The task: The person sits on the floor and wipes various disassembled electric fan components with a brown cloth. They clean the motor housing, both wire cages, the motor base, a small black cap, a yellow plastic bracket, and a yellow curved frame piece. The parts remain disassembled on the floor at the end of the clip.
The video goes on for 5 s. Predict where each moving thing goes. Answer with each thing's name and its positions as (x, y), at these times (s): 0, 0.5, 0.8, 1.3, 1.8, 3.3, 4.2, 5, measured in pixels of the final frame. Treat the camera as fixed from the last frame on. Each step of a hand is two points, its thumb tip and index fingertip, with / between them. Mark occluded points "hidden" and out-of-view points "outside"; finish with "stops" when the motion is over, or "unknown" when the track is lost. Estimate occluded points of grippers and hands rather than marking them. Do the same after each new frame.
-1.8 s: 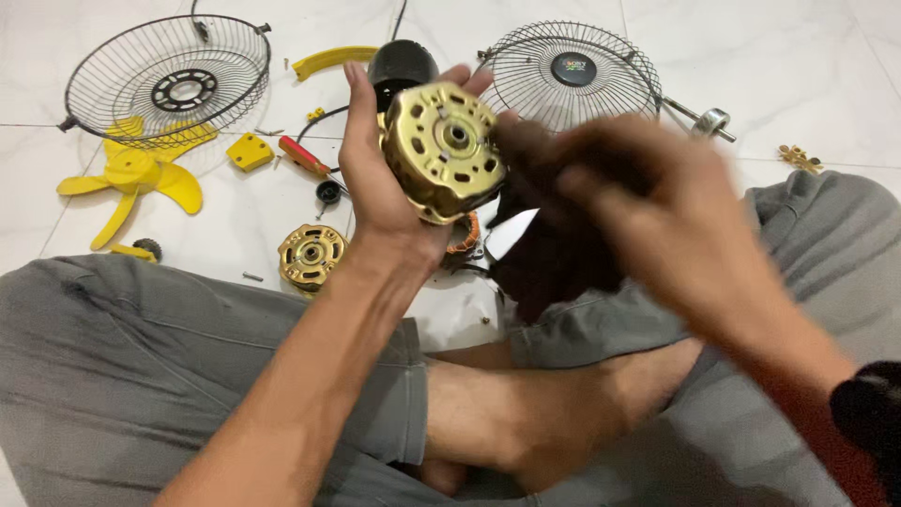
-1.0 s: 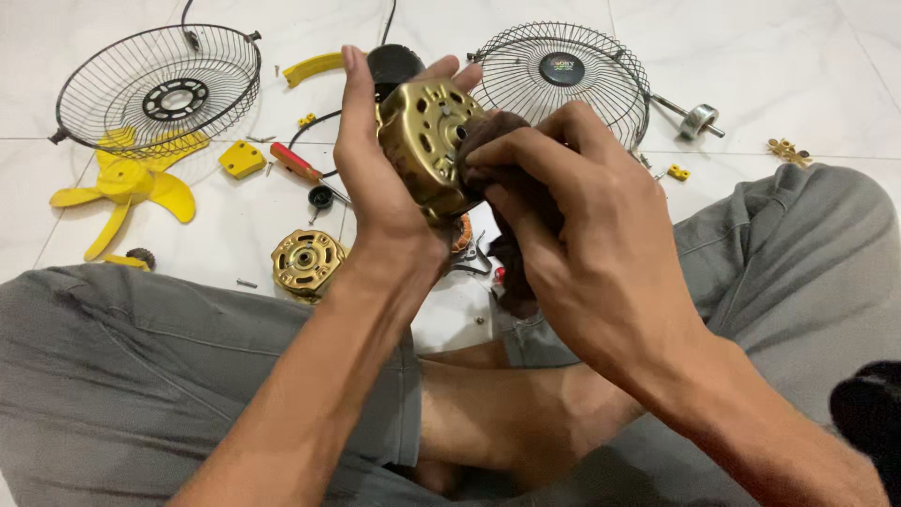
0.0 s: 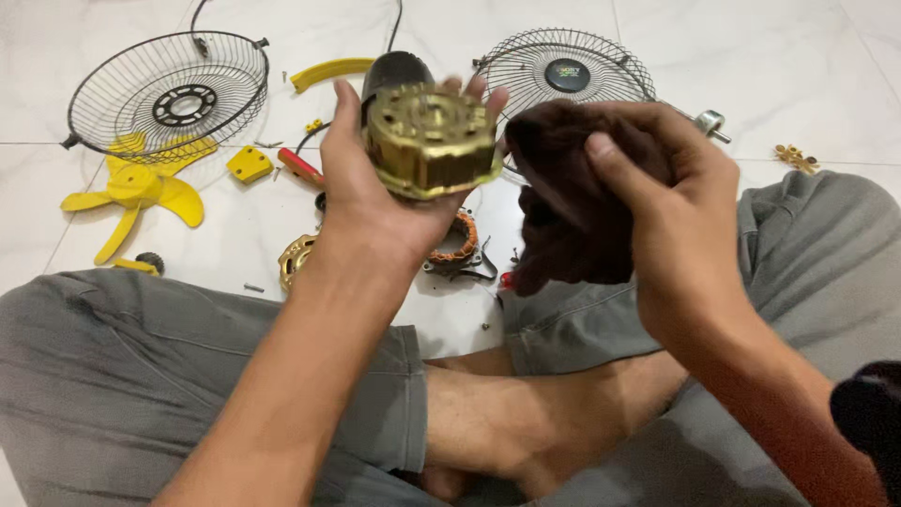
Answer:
brown cloth: (574, 194) (674, 198) (661, 215) (661, 216) (647, 217) (606, 224) (558, 235) (560, 249)
gold metal motor end cover: (432, 138) (477, 164) (566, 202) (528, 206) stops
small black cap: (337, 197) (337, 197) (337, 197) (337, 197) (336, 196) (613, 155) hidden hidden
left hand: (329, 92)/(443, 84) (512, 133)/(480, 144) (591, 223)/(569, 158) (481, 190)/(458, 157) (343, 207)/(332, 196) (609, 232)/(569, 193) (543, 209)/(521, 190) (528, 205)/(512, 211)
right hand: (606, 149)/(597, 129) (749, 159)/(701, 151) (743, 158)/(677, 156) (745, 160)/(681, 157) (730, 162)/(669, 160) (647, 129)/(619, 135) (565, 201)/(545, 186) (558, 218)/(542, 207)

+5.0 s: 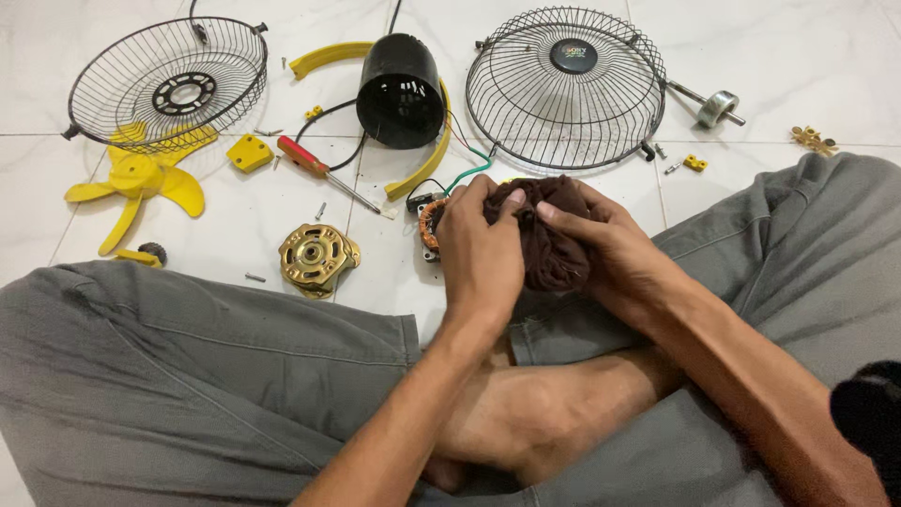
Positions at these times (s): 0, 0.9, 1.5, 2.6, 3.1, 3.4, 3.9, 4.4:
brown cloth: (552, 239) (567, 243) (566, 240) (536, 275) (552, 259) (548, 261) (552, 258) (549, 251)
small black cap: hidden (545, 197) (548, 203) (526, 217) (528, 201) (535, 201) (537, 193) (538, 191)
left hand: (516, 195)/(501, 202) (528, 190)/(516, 204) (523, 185)/(512, 197) (525, 219)/(518, 218) (535, 209)/(517, 203) (536, 204)/(523, 200) (542, 200)/(525, 198) (544, 198)/(524, 195)
right hand: (548, 207)/(532, 196) (565, 191)/(543, 196) (573, 180)/(545, 187) (548, 201)/(532, 201) (560, 186)/(536, 189) (561, 189)/(541, 195) (563, 187)/(539, 191) (578, 181)/(533, 191)

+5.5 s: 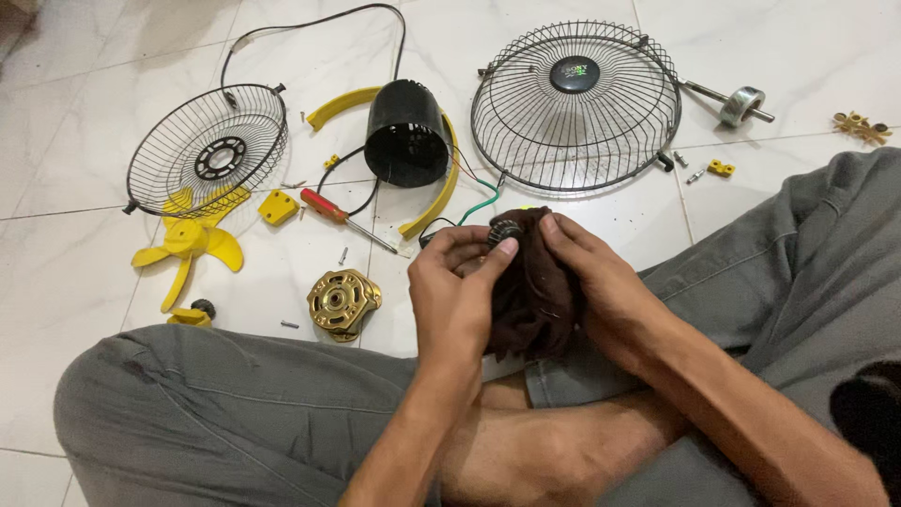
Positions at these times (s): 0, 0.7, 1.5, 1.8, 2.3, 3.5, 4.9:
brown cloth: (534, 289) (552, 275) (551, 280) (553, 282) (548, 274) (394, 213) (628, 220)
gold metal motor end cover: (343, 303) (343, 303) (361, 300) (353, 302) (316, 228) (345, 196) (326, 301)
small black cap: (504, 232) (422, 262) (410, 267) stops
left hand: (511, 239)/(497, 235) (432, 269)/(414, 263) (378, 291)/(357, 279) (376, 327)/(322, 286) (259, 231)/(330, 213) (268, 224)/(404, 155) (231, 307)/(194, 281)
right hand: (550, 224)/(519, 227) (593, 197)/(544, 212) (592, 204)/(548, 215) (591, 203)/(545, 215) (591, 196)/(545, 212) (379, 247)/(378, 194) (676, 157)/(635, 165)

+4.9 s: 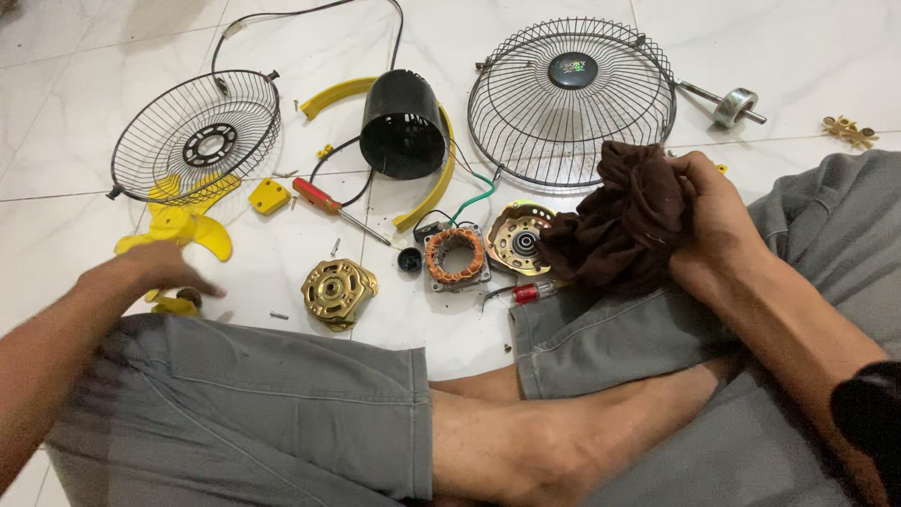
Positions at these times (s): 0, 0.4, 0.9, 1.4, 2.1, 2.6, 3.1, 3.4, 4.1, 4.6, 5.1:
brown cloth: (622, 223) (613, 224) (553, 160) (544, 188) (541, 200) (563, 195) (562, 171) (573, 141) (549, 201) (541, 253) (535, 227)
yellow bracket with black knob: (176, 301) (204, 288) (423, 161) (468, 136) (466, 130) (432, 114) (492, 145) (485, 147) (490, 130) hidden hidden
left hand: (221, 301)/(184, 274) (222, 297)/(189, 278) (443, 180)/(410, 133) (501, 173)/(469, 118) (505, 164)/(450, 107) (464, 145)/(418, 71) (507, 180)/(480, 98) (496, 182)/(482, 93) (514, 164)/(478, 77) (477, 164)/(491, 101) (391, 133)/(442, 116)
right hand: (671, 162)/(630, 169) (661, 163)/(627, 168) (621, 99)/(554, 106) (535, 128)/(508, 115) (559, 148)/(515, 139) (641, 96)/(591, 104) (566, 91)/(533, 86) (590, 71)/(543, 73) (565, 90)/(516, 137) (533, 146)/(504, 163) (527, 108)/(480, 143)

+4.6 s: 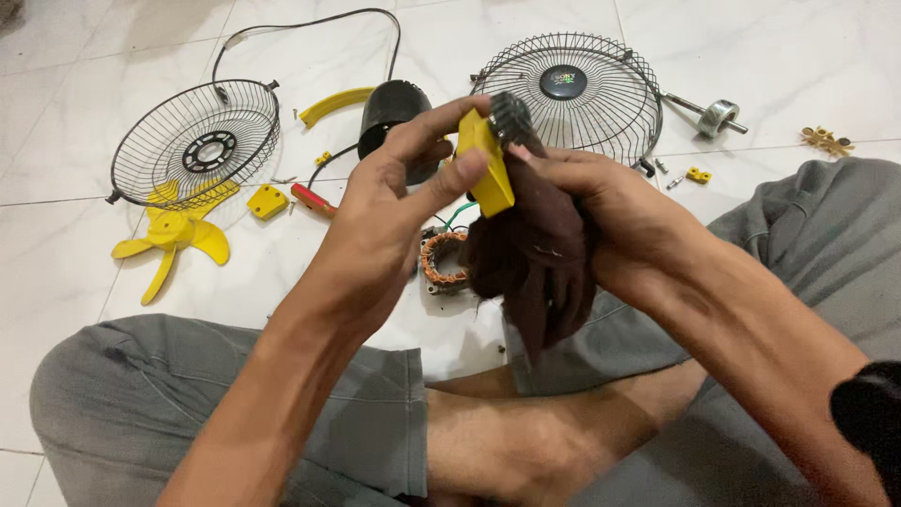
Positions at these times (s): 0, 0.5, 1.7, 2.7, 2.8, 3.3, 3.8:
brown cloth: (535, 253) (529, 227) (567, 256) (589, 250) stops
yellow bracket with black knob: (489, 152) (461, 150) (257, 273) (241, 275) stops
yellow curved frame piece: (335, 101) (335, 101) (335, 101) (335, 101) (451, 143) (448, 101) (459, 160)
left hand: (476, 164)/(487, 108) (393, 136)/(441, 122) (246, 271)/(247, 260) (400, 225)/(392, 207) (407, 229)/(399, 213) (349, 200)/(355, 187) (276, 164)/(315, 156)
right hand: (527, 152)/(499, 168) (522, 114)/(476, 148) (589, 173)/(564, 185) (654, 174)/(609, 183) (652, 176)/(608, 184) (647, 174)/(604, 184) (644, 177)/(603, 185)

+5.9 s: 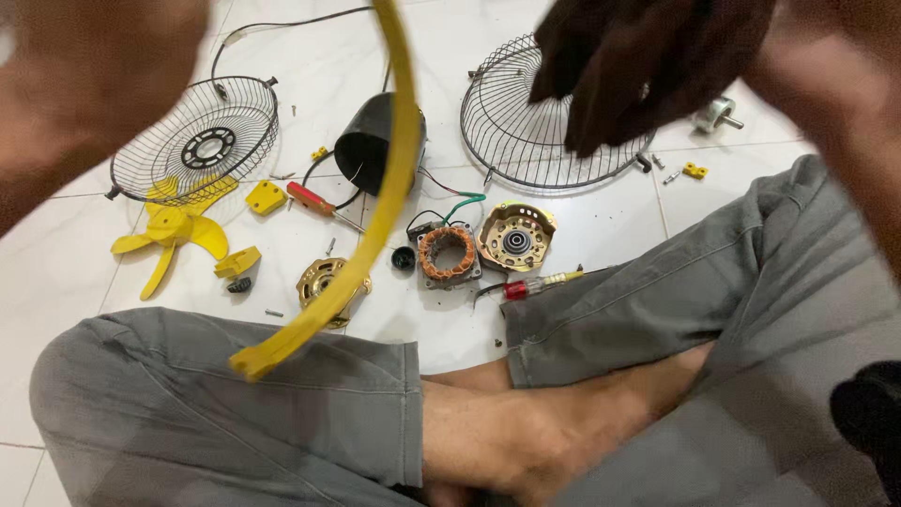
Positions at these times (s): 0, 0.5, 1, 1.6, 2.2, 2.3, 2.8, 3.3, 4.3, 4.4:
brown cloth: hidden hidden (513, 102) (498, 191) (492, 182) (504, 189) (502, 162) (540, 137) (679, 88) (703, 72)
yellow curved frame piece: hidden hidden (566, 236) (567, 271) (395, 90) (407, 85) (406, 90) (397, 20) (231, 12) (239, 25)

